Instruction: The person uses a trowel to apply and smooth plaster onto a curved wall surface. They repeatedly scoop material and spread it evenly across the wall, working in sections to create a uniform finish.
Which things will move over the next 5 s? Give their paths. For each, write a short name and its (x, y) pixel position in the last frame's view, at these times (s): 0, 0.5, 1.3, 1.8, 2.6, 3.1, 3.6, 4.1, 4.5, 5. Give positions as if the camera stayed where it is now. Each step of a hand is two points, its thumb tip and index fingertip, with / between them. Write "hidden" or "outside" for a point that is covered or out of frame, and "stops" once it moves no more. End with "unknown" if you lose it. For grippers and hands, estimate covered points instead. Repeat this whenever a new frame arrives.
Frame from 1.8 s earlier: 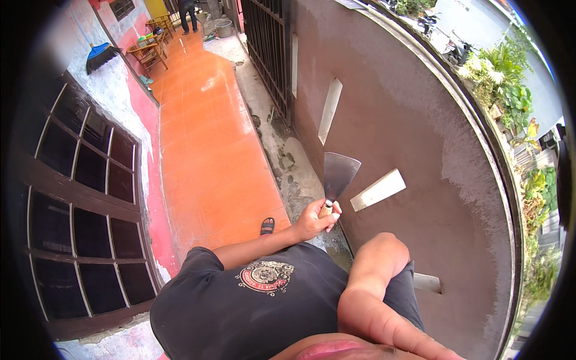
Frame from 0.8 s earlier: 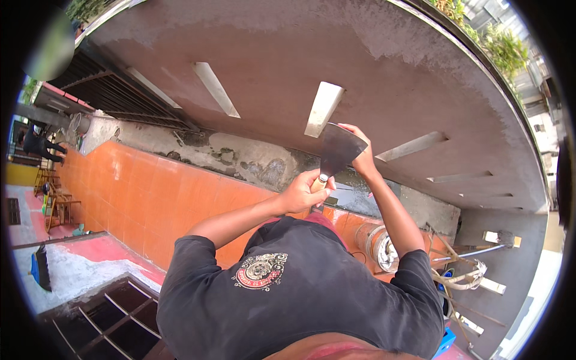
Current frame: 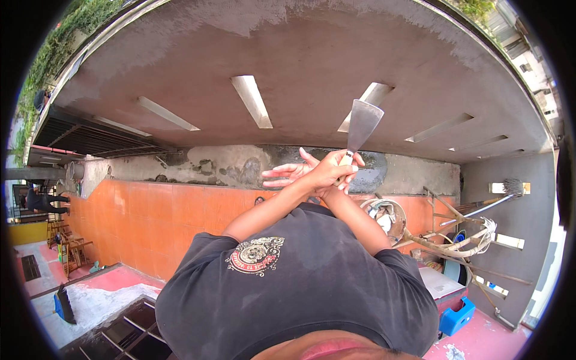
metal scraper trowel with wooden handle: (357, 135) (320, 122) (357, 56) (336, 40) (289, 95) (320, 95) (320, 92) (321, 93) (351, 99) (323, 75)
left hand: (354, 168)/(357, 165) (306, 134)/(325, 144) (291, 104)/(302, 105) (265, 101)/(275, 100) (296, 135)/(305, 124) (323, 92)/(337, 98) (324, 88)/(333, 91) (324, 86)/(330, 94) (351, 84)/(358, 97) (309, 54)/(324, 64)
right hand: (312, 151)/(280, 155) (330, 139)/(318, 137) (360, 60)/(362, 71) (339, 42)/(350, 53) (300, 112)/(301, 107) (335, 117)/(323, 102) (342, 104)/(331, 107) (332, 109)/(320, 118) (357, 121)/(350, 123) (346, 87)/(331, 85)

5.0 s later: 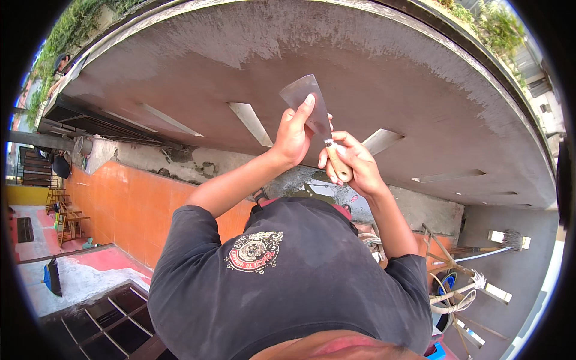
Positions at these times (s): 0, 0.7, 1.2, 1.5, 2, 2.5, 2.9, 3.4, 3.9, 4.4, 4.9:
metal scraper trowel with wooden handle: (319, 124) (283, 91) (288, 90) (292, 97) (293, 97) (282, 92) (275, 85) (273, 82) (271, 101) (291, 99) (285, 97)
left hand: (306, 97)/(323, 110) (277, 62)/(287, 73) (286, 63)/(295, 73) (292, 74)/(298, 83) (291, 72)/(302, 80) (281, 64)/(294, 75) (277, 58)/(289, 70) (275, 59)/(286, 67) (267, 73)/(281, 79) (288, 78)/(303, 81) (284, 68)/(293, 73)
right hand: (342, 144)/(327, 137) (296, 110)/(292, 107) (300, 113)/(297, 110) (299, 123)/(297, 121) (302, 121)/(301, 119) (289, 116)/(289, 115) (285, 109)/(283, 108) (285, 111)/(283, 110) (277, 131)/(279, 122) (298, 118)/(282, 112) (293, 115)/(277, 112)

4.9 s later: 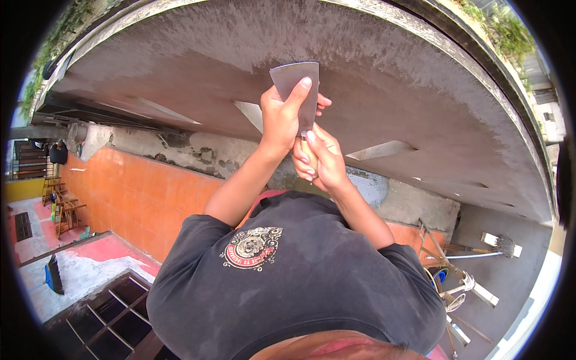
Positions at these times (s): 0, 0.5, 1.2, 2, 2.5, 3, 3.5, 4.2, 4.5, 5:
metal scraper trowel with wooden handle: (303, 108) (299, 108) (294, 91) (298, 96) (300, 104) (306, 104) (305, 106) (294, 107) (290, 103) (296, 110)
left hand: (306, 76)/(314, 81) (298, 74)/(302, 80) (298, 65)/(301, 67) (301, 67)/(305, 71) (300, 65)/(303, 70) (306, 68)/(309, 73) (310, 71)/(311, 75) (294, 73)/(297, 79) (288, 78)/(291, 84) (279, 85)/(290, 93)
right hand: (311, 129)/(293, 123) (307, 125)/(291, 125) (305, 117)/(288, 118) (307, 121)/(291, 123) (305, 118)/(289, 120) (310, 122)/(297, 126) (309, 122)/(295, 126) (303, 120)/(291, 125) (297, 122)/(288, 125) (310, 132)/(297, 119)

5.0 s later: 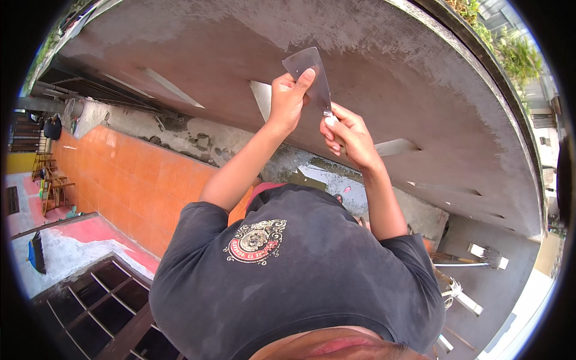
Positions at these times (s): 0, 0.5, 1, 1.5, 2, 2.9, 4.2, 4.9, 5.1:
metal scraper trowel with wooden handle: (319, 94) (302, 62) (311, 51) (306, 45) (358, 140) (445, 218) (449, 191) (462, 160) (465, 160)
left hand: (306, 68)/(313, 78) (322, 111)/(328, 118) (326, 120)/(331, 127) (338, 130)/(343, 135) (353, 161)/(359, 165) (395, 213)/(398, 213) (455, 183)/(456, 184) (475, 148)/(471, 145) (481, 147)/(476, 149)
right hand: (331, 116)/(318, 103) (324, 84)/(317, 66) (344, 72)/(331, 43) (349, 72)/(326, 49) (366, 157)/(369, 142) (430, 222)/(432, 219) (445, 209)/(444, 199) (459, 175)/(457, 165) (462, 176)/(460, 164)

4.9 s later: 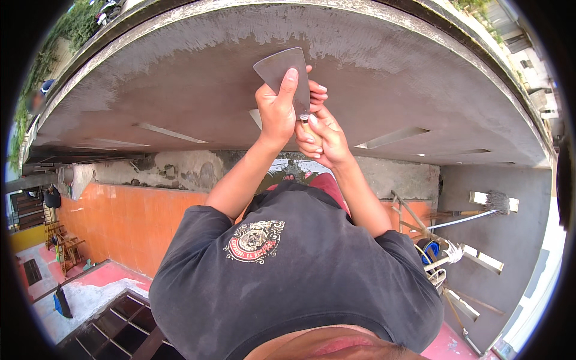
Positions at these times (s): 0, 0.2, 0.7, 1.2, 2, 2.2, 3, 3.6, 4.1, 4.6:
metal scraper trowel with wooden handle: (297, 94) (291, 92) (291, 88) (296, 100) (286, 101) (288, 102) (288, 100) (285, 95) (284, 101) (289, 107)
left hand: (291, 68)/(307, 68) (294, 61)/(308, 69) (291, 61)/(307, 60) (296, 74)/(309, 79) (289, 68)/(292, 72) (293, 70)/(295, 75) (289, 62)/(290, 68) (285, 58)/(287, 62) (285, 65)/(287, 71) (275, 80)/(289, 83)
right hand: (313, 113)/(302, 103) (306, 114)/(295, 100) (308, 119)/(301, 111) (309, 125)/(300, 121) (296, 124)/(290, 122) (296, 126)/(290, 125) (295, 119)/(289, 120) (290, 116)/(286, 118) (290, 124)/(286, 126) (294, 141)/(301, 122)

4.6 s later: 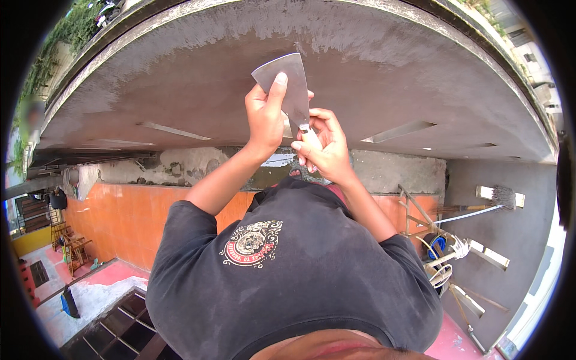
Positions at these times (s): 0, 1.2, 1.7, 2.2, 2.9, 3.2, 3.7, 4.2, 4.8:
metal scraper trowel with wooden handle: (294, 103) (286, 80) (289, 92) (290, 93) (294, 96) (296, 98) (295, 96) (293, 85) (296, 95)
left hand: (279, 75)/(294, 79) (278, 51)/(294, 53) (287, 51)/(297, 57) (294, 54)/(300, 62) (297, 59)/(302, 70) (298, 64)/(303, 73) (297, 64)/(303, 71) (291, 57)/(296, 63) (295, 60)/(302, 72)
right hand: (300, 137)/(307, 118) (302, 110)/(291, 117) (298, 118)/(291, 124) (299, 122)/(289, 123) (301, 123)/(294, 128) (301, 124)/(296, 129) (302, 123)/(296, 125) (304, 121)/(297, 121) (302, 128)/(293, 121)

